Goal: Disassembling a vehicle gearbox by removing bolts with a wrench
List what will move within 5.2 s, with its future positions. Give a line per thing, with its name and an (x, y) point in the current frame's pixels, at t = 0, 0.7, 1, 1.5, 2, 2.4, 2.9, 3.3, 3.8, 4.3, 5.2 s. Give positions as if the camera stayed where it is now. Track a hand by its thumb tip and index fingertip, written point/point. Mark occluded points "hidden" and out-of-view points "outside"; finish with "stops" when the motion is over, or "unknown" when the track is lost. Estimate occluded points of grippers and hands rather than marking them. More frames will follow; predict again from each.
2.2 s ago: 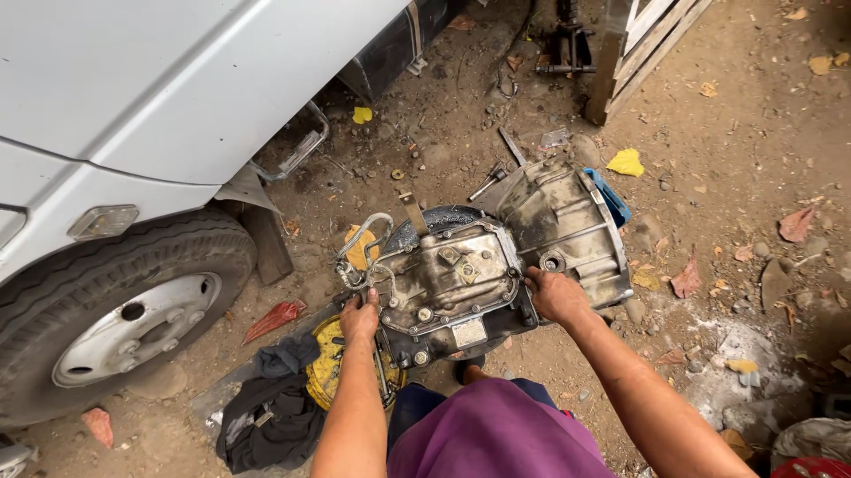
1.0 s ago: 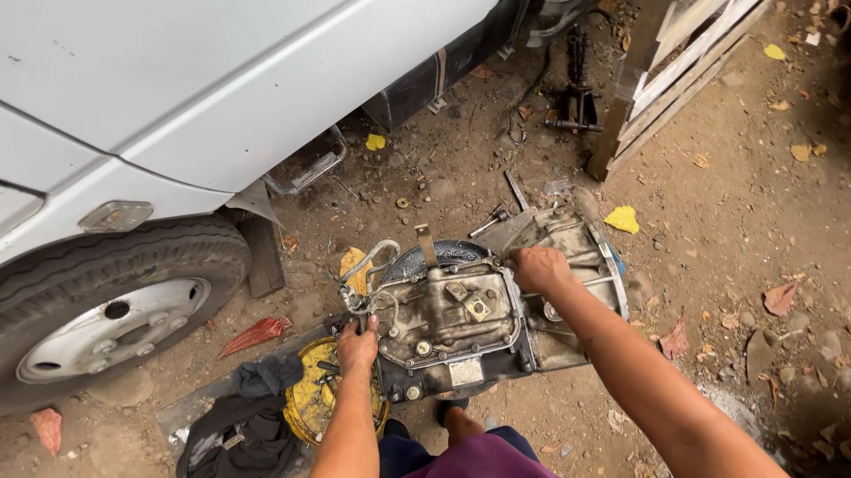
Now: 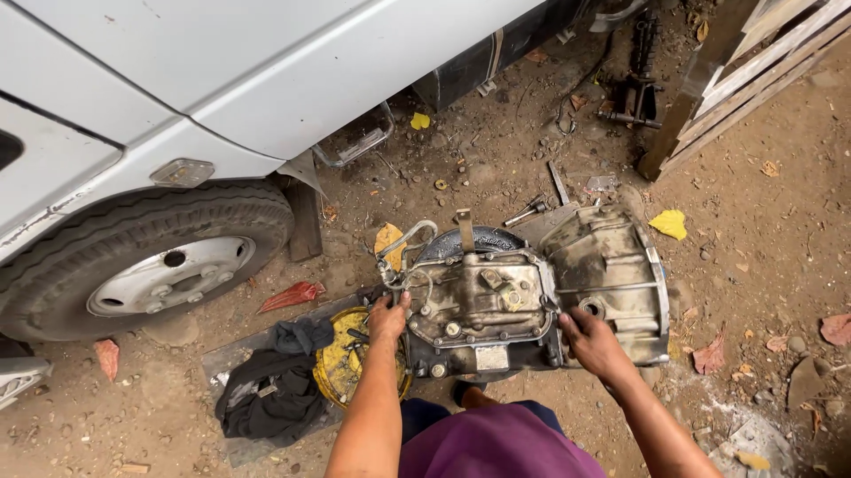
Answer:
offset ring wrench: hidden (472, 375) (408, 372) (315, 434) (350, 434) (377, 411) (396, 409) (395, 407) stops
left hand: (409, 297)/(394, 301) (406, 347)/(409, 341) (403, 373)/(417, 365) (323, 422)/(331, 428) (358, 429)/(365, 428) (382, 412)/(387, 414) (397, 420)/(398, 416) (398, 417)/(395, 416) (393, 413)/(392, 410) (394, 414)/(395, 412) (387, 410)/(395, 406)
right hand: (562, 317)/(559, 334) (466, 371)/(464, 371) (408, 355)/(406, 362) (410, 343)/(417, 328) (406, 352)/(411, 336) (415, 277)/(425, 267) (433, 260)/(446, 257) (461, 259)/(466, 258) (471, 251)/(484, 265) (437, 266)/(455, 260) (418, 268)/(425, 265)

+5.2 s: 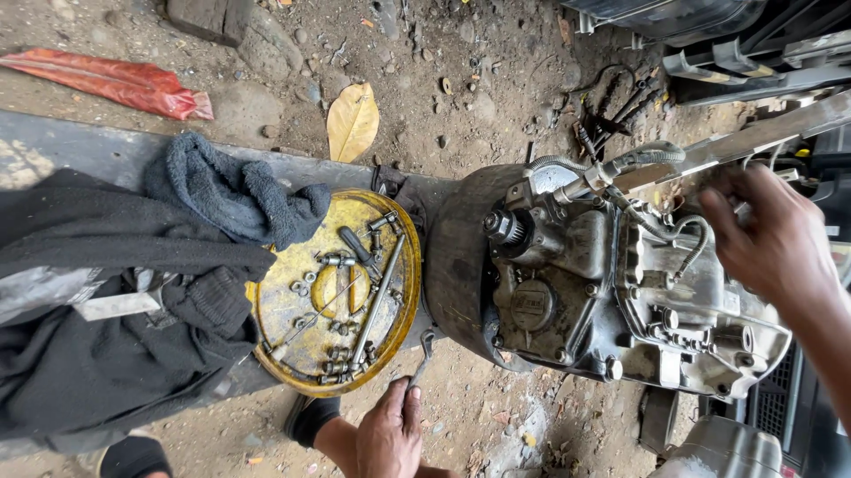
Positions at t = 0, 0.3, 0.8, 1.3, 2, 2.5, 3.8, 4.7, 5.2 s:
offset ring wrench: (411, 385) (467, 418) (691, 378) (586, 399) (615, 391) (606, 356) (647, 346) (641, 469) (647, 351)
left hand: (414, 394)/(416, 389) (470, 432)/(470, 433) (711, 380)/(678, 396) (602, 335)/(601, 354) (636, 343)/(620, 384) (629, 338)/(596, 378) (680, 330)/(630, 360) (617, 356)/(624, 396) (675, 326)/(636, 355)
right hand: (707, 198)/(723, 198) (641, 341)/(657, 321) (664, 361)/(681, 350) (729, 332)/(724, 310) (668, 309)/(663, 296) (663, 323)/(637, 303) (656, 326)/(640, 306) (665, 325)/(651, 308) (668, 323)/(651, 307)

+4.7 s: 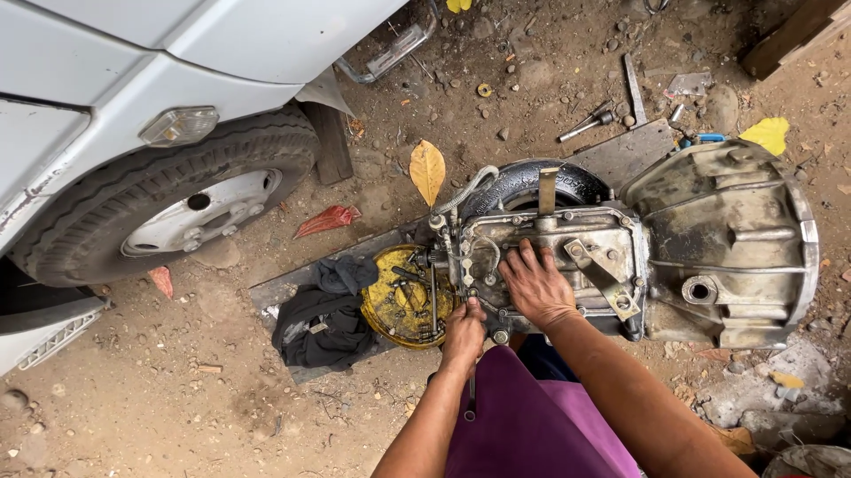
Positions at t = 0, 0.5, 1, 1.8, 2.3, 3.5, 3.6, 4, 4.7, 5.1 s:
offset ring wrench: (471, 358) (437, 305) (473, 358) (456, 323) (482, 328) (514, 348) (513, 347) (509, 339) (501, 322) (487, 326)
left hand: (470, 302)/(484, 322) (462, 289)/(455, 304) (470, 303)/(485, 317) (465, 307)/(473, 316) (474, 305)/(484, 310) (447, 226)/(450, 247) (448, 229)/(453, 251) (449, 235)/(448, 246) (450, 236)/(455, 247) (452, 228)/(455, 240)
right hand: (514, 278)/(509, 268) (512, 278)/(507, 267) (510, 279)/(506, 268) (512, 281)/(508, 270) (480, 343)/(486, 323) (508, 349)/(513, 357) (505, 347)/(511, 353) (499, 332)/(504, 347) (489, 312)/(490, 318) (483, 315)/(480, 305)

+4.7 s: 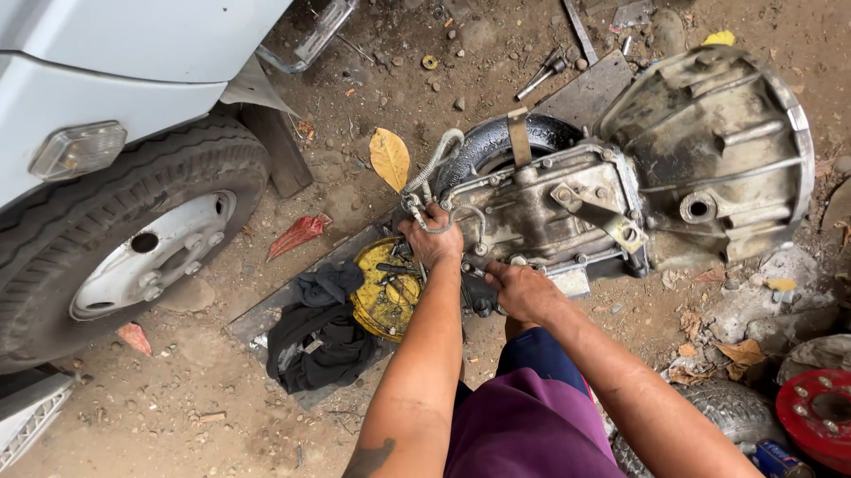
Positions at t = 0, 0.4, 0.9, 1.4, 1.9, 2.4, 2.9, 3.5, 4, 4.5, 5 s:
offset ring wrench: (503, 283) (488, 290) (466, 300) (483, 295) (487, 285) (459, 298) (491, 322) (467, 314) (499, 312) (496, 317) (470, 327)
right hand: (487, 275)/(490, 282) (482, 279)/(476, 270) (464, 287)/(473, 258) (477, 292)/(466, 270) (479, 282)/(471, 265) (457, 293)/(469, 266) (473, 284)/(466, 258) (464, 296)/(474, 266) (482, 281)/(471, 256) (482, 283)/(475, 261) (470, 282)/(474, 260)

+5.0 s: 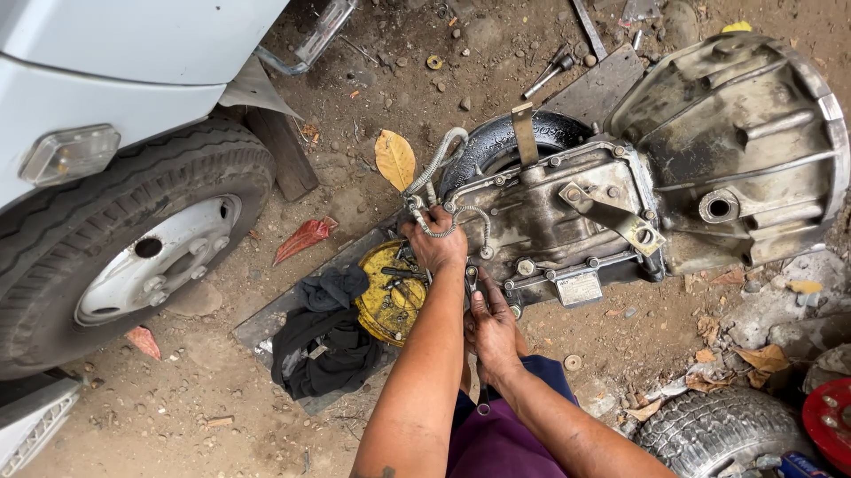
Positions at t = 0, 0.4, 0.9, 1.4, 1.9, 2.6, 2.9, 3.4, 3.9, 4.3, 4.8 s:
offset ring wrench: (477, 341) (517, 343) (475, 329) (426, 296) (418, 287) (420, 294) (474, 306) (480, 315) (503, 351) (491, 342) (484, 345)
left hand: (435, 211)/(440, 219) (433, 211)/(440, 217) (458, 342)/(481, 340) (428, 301)/(440, 296) (422, 293)/(428, 284) (423, 302)/(429, 291) (485, 312)/(494, 313) (479, 322)/(475, 313) (495, 316)/(507, 309) (502, 302)/(503, 312) (496, 321)/(494, 315)
right hand: (478, 294)/(481, 271) (513, 307)/(496, 306) (485, 331)/(479, 322) (520, 268)/(517, 260) (534, 260)/(537, 252) (527, 274)/(525, 266) (501, 280)/(500, 273) (496, 290)/(493, 285) (497, 297)/(487, 284) (492, 302)/(484, 292) (492, 301)/(489, 293)

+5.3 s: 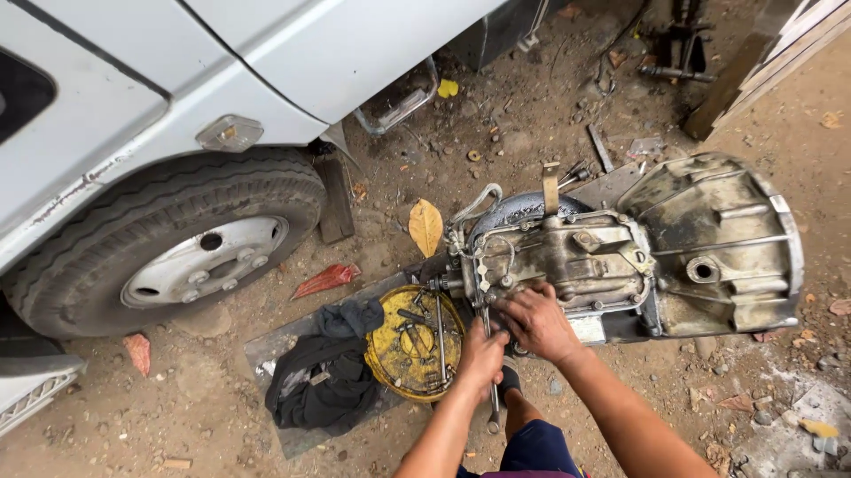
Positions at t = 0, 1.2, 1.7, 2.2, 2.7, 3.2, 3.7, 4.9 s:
offset ring wrench: (491, 368) (448, 272) (419, 338) (455, 286) (447, 292) (447, 294) (446, 284) (447, 270)
left hand: (505, 336)/(477, 317) (459, 279)/(471, 286) (433, 335)/(442, 346) (467, 289)/(471, 294) (447, 294)/(452, 293) (449, 297)/(452, 297) (457, 278)/(457, 284) (459, 267)/(452, 265)
right hand: (496, 319)/(495, 302) (452, 219)/(458, 207) (448, 206)/(453, 226) (472, 245)/(471, 235) (470, 230)/(461, 232) (454, 232)/(473, 224) (461, 240)/(474, 233) (458, 244)/(471, 226)

